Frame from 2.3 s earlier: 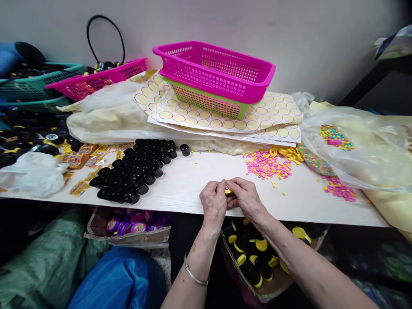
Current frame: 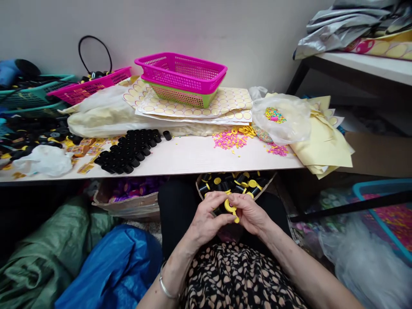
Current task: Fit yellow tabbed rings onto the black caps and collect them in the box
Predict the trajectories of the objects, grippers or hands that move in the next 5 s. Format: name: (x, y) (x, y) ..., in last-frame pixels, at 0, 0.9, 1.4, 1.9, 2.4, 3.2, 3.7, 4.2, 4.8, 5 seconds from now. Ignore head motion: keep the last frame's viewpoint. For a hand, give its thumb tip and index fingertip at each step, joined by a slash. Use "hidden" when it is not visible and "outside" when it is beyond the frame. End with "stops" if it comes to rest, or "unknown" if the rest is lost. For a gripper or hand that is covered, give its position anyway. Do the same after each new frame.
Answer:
black cap: (225, 209) hidden hidden (218, 195) hidden hidden hidden hidden hidden hidden
yellow tabbed ring: (230, 208) (231, 211) (230, 214) (219, 200) hidden hidden hidden hidden hidden hidden
black cap: (167, 135) (167, 135) (167, 135) (167, 135) (167, 135) (180, 152) (187, 158) (189, 157) (186, 159) (185, 159)
left hand: (236, 220)/(233, 198) (238, 216)/(240, 206) (235, 222)/(237, 216) (206, 203)/(214, 193) (165, 143)/(163, 142) (181, 153)/(179, 148) (191, 159)/(187, 152) (193, 160)/(191, 156) (190, 160)/(191, 156) (189, 159)/(191, 156)
right hand: (229, 200)/(228, 202) (232, 215)/(220, 200) (224, 222)/(219, 212) (214, 204)/(215, 191) (207, 195)/(213, 180) (223, 151)/(220, 153) (213, 155)/(212, 158) (199, 150)/(198, 153) (188, 155)/(187, 159) (186, 156)/(186, 158)

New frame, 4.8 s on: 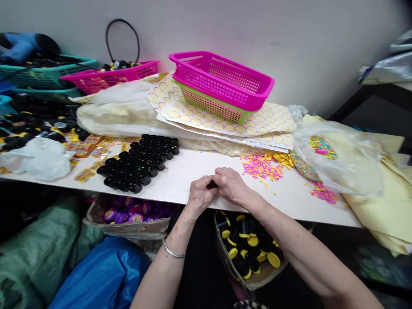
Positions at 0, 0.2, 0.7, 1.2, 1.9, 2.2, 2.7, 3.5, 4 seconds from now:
black cap: (212, 185) (212, 183) (215, 181) (221, 186) (221, 190) (221, 188) (219, 187) (213, 188) hidden
yellow tabbed ring: hidden hidden hidden hidden hidden hidden (240, 182) (221, 185) (221, 185)
left hand: (218, 189)/(220, 183) (217, 187)/(220, 182) (224, 187)/(217, 175) (226, 194)/(221, 178) (225, 198)/(223, 188) (225, 195)/(223, 186) (226, 196)/(224, 186) (222, 194)/(221, 192) (221, 182)/(219, 186)
right hand: (217, 183)/(215, 186) (215, 182)/(213, 184) (288, 179)/(286, 180) (286, 171)/(281, 171) (271, 159)/(271, 161) (273, 159)/(270, 157) (240, 190)/(241, 190) (221, 188)/(217, 179) (220, 190)/(218, 176)

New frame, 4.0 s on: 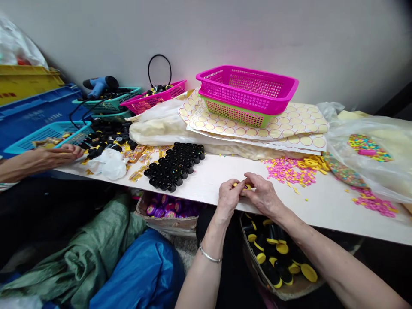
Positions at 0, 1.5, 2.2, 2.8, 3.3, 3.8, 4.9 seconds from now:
black cap: hidden (249, 194) (264, 231) (308, 305) hidden hidden hidden
yellow tabbed ring: (245, 186) (250, 190) (267, 226) (318, 304) outside outside outside
left hand: (245, 183)/(244, 188) (246, 177)/(244, 190) (279, 238)/(270, 219) outside/(327, 297) outside outside outside
right hand: (245, 191)/(242, 178) (248, 180)/(248, 186) (278, 226)/(275, 224) outside/(310, 295) (335, 280)/(305, 289) outside outside

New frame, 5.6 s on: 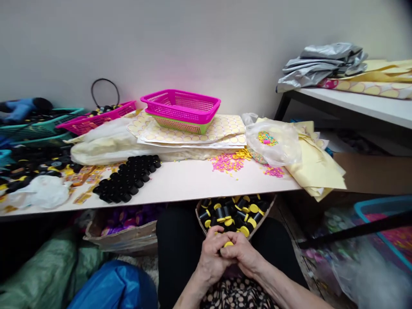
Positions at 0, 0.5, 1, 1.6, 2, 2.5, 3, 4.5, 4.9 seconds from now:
black cap: (227, 249) (226, 236) (225, 236) (229, 243) (229, 246) (231, 245) (230, 231) hidden (206, 189)
yellow tabbed ring: (229, 245) (231, 236) (231, 236) (233, 234) (235, 240) (235, 237) (232, 225) (208, 183) (206, 185)
left hand: (240, 257)/(235, 255) (238, 244)/(236, 229) (238, 250)/(233, 231) (228, 232)/(236, 239) (227, 231)/(236, 239) (230, 234)/(238, 233) (230, 234)/(233, 222) (207, 180)/(209, 179) (207, 178)/(209, 183)
right hand: (221, 258)/(220, 246) (228, 246)/(222, 229) (239, 224)/(226, 227) (237, 243)/(227, 228) (237, 255)/(225, 234) (234, 253)/(223, 234) (234, 234)/(226, 225) (206, 186)/(206, 179) (207, 177)/(204, 183)

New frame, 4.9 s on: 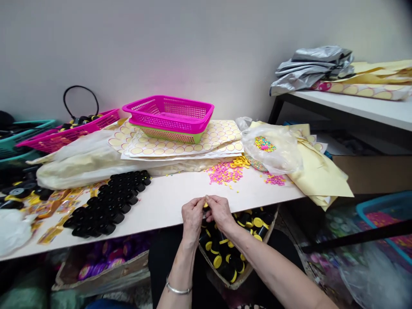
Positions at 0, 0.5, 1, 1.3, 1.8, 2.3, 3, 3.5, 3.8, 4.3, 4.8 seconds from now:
black cap: (206, 209) (208, 208) (202, 204) (212, 222) (252, 269) (260, 281) (252, 296) (246, 289) (237, 270) hidden hidden
yellow tabbed ring: (206, 204) (208, 203) (202, 200) (214, 218) (256, 285) (265, 297) (258, 307) (250, 296) (242, 272) hidden hidden
left hand: (207, 196)/(208, 200) (207, 194)/(205, 204) (206, 193)/(205, 196) (222, 227)/(216, 211) (258, 291)/(246, 254) (270, 303)/(255, 264) outside/(252, 293) outside/(249, 288) (251, 295)/(241, 273) (116, 234)/(103, 239) (120, 222)/(109, 235)
right hand: (206, 195)/(203, 201) (206, 194)/(208, 201) (203, 189)/(205, 196) (218, 215)/(218, 210) (262, 300)/(253, 255) outside/(261, 268) outside/(243, 284) (253, 308)/(241, 289) (239, 281)/(230, 268) (232, 276)/(227, 255) (235, 281)/(221, 255)

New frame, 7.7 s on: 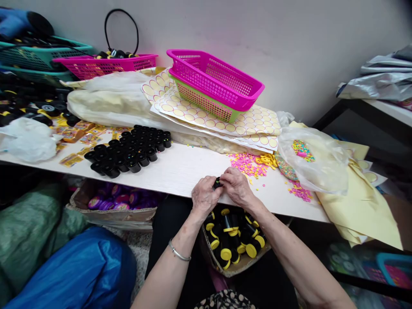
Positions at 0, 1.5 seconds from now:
right hand: (223, 180)/(220, 186) (275, 174)/(275, 172)

